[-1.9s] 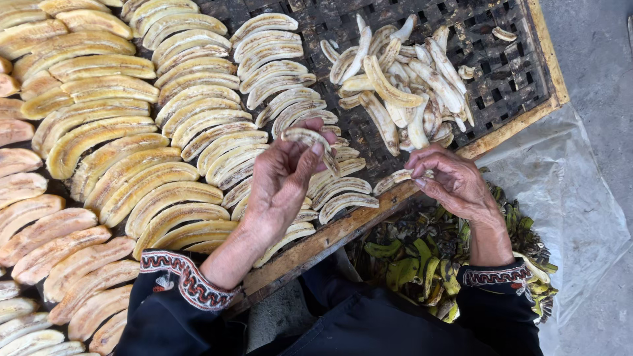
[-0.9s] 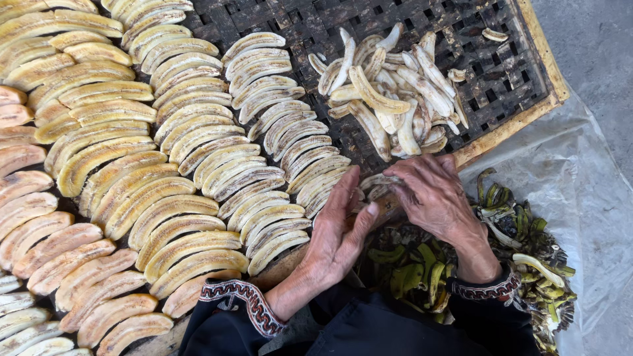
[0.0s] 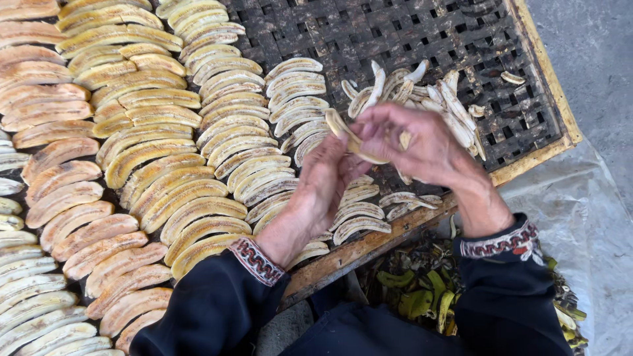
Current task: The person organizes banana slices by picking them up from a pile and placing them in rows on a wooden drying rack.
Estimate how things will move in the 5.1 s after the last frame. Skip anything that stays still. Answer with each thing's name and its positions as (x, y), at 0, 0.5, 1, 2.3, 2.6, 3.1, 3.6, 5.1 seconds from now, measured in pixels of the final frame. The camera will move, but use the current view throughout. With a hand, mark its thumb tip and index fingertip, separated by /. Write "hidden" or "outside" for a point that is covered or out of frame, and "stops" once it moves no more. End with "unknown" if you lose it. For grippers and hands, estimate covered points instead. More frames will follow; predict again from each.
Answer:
yellow banana slice: (351, 141) (291, 148) (305, 145) (232, 207) (217, 202) (230, 194) (255, 172) (168, 157)
pale yellow banana slice: hidden (374, 113) (375, 96) (242, 193) (232, 190) (247, 184) (268, 158) (179, 150)
seedy cream banana slice: hidden hidden hidden hidden hidden (387, 146) (288, 157) (197, 129)
left hand: (339, 133)/(362, 131) (285, 135)/(301, 131) (308, 134)/(316, 128) (228, 179)/(252, 174) (227, 187)/(238, 178) (253, 188)/(257, 177) (301, 172)/(303, 164) (189, 135)/(199, 131)
right hand: (369, 148)/(363, 129) (388, 126)/(379, 110) (378, 110)/(378, 87) (278, 208)/(273, 188) (401, 143)/(400, 127) (391, 162)/(388, 141) (306, 173)/(297, 149) (253, 112)/(244, 97)

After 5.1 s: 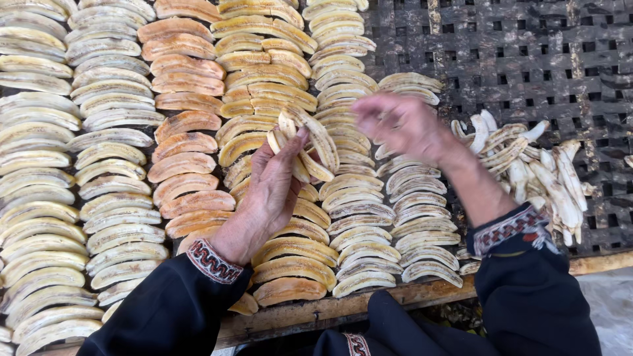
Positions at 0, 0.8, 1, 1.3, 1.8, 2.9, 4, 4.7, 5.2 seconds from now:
yellow banana slice: (288, 156) (292, 159) (293, 163) (309, 167) (292, 149) (278, 144) (308, 147) (396, 30) (410, 34)
pale yellow banana slice: (305, 155) (310, 159) (316, 158) (336, 153) (407, 39) (402, 57) stops
seedy cream banana slice: (321, 138) (401, 61) (406, 67) stops
short yellow banana slice: hidden hidden hidden hidden hidden (307, 128) (403, 44) stops
left hand: (300, 135)/(308, 133) (300, 138)/(313, 125) (300, 136)/(315, 118) (318, 144)/(328, 120) (294, 146)/(292, 120) (285, 139)/(288, 126) (314, 163)/(282, 107) (298, 170)/(268, 116) (287, 184)/(275, 140)
right hand: (362, 128)/(356, 110) (418, 56)/(411, 50) (366, 92)/(361, 94) (332, 142)/(321, 135) (414, 35)/(418, 25) (316, 143)/(305, 127) (311, 150)/(299, 137) (419, 22)/(412, 16) (510, 75)/(512, 63)

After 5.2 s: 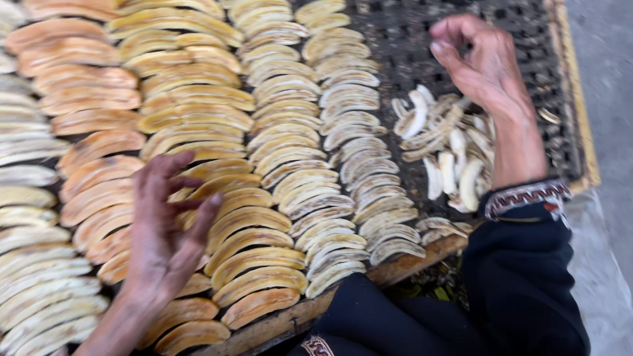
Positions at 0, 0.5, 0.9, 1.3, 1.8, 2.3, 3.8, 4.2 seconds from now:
streaked banana slice: hidden hidden hidden hidden (409, 153) (445, 54) (349, 13) (349, 13)
brown-edged banana slice: hidden hidden hidden hidden (412, 169) (251, 256) (126, 277) (173, 247)
left hand: (221, 203)/(194, 156) (291, 229)/(303, 186) (362, 213)/(371, 176) (391, 186)/(388, 152) (400, 176)/(402, 150) (227, 230)/(231, 209) (133, 282)/(135, 258) (205, 254)/(177, 207)
right hand: (437, 51)/(437, 39) (415, 165)/(413, 141) (418, 174)/(409, 152) (422, 171)/(405, 152) (403, 168)/(396, 153) (459, 40)/(459, 28) (341, 5)/outside (214, 234)/(199, 222)

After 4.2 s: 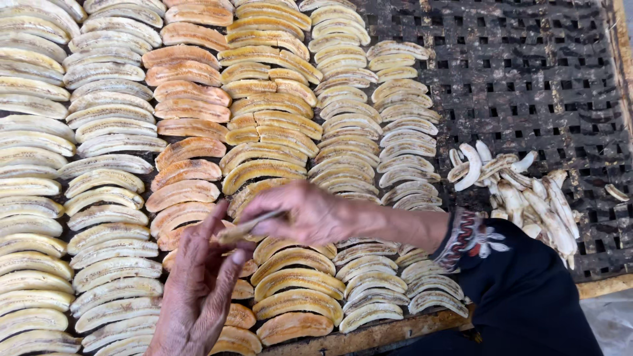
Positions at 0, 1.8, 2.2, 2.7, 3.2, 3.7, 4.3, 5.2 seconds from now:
brown-edged banana slice: (251, 226) (407, 44) stops
white curved banana slice: (471, 165) (471, 165) (471, 165) (549, 163) (404, 169) (372, 195) (332, 194) (286, 134)
long browned banana slice: hidden hidden hidden (513, 173) (406, 234) (371, 257) (317, 257) (284, 179)
narrow cream banana slice: hidden hidden hidden hidden (485, 184) (486, 206) (465, 138) (391, 31)
left hand: (242, 256)/(225, 207) (192, 282)/(188, 256) (291, 270)/(294, 235) (443, 226)/(440, 170) (422, 210)/(428, 189) (391, 238)/(392, 219) (345, 243)/(350, 219) (305, 174)/(310, 161)
right hand: (254, 237)/(242, 224) (566, 206)/(556, 185) (504, 194)/(476, 167) (520, 171)/(520, 151) (480, 186)/(473, 156) (490, 217)/(490, 209) (477, 148)/(472, 137) (398, 26)/(390, 24)

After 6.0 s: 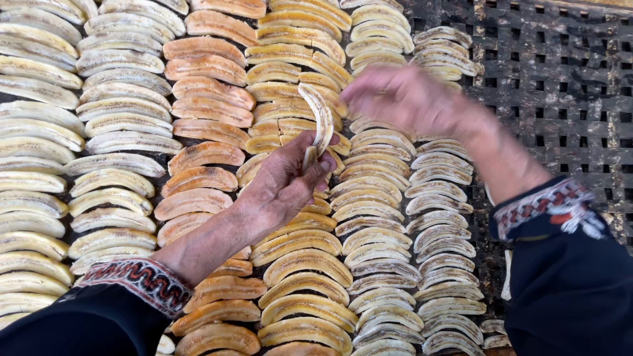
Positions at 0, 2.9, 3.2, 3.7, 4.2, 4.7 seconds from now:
white banana slice: (536, 184) (536, 184) (531, 193) (523, 206) (488, 205) (429, 240)
crescent banana slice: (512, 198) (512, 198) (512, 198) (512, 198) (470, 204) (423, 209)
left hand: (327, 167)/(339, 146) (309, 104)/(308, 92) (348, 147)/(347, 128) (388, 215)/(389, 193) (411, 242)/(412, 222) (421, 213)/(429, 205)

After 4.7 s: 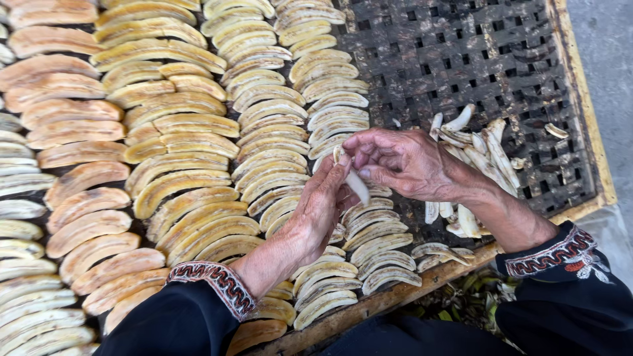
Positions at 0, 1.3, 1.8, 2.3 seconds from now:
white banana slice: (354, 180) (87, 306) (75, 325) (88, 291)
crescent banana slice: (341, 154) outside hidden hidden
left hand: (343, 159)/(354, 152) (42, 307)/(86, 287) (26, 336)/(70, 300) (44, 308)/(83, 270)
right hand: (362, 180)/(347, 145) outside unknown

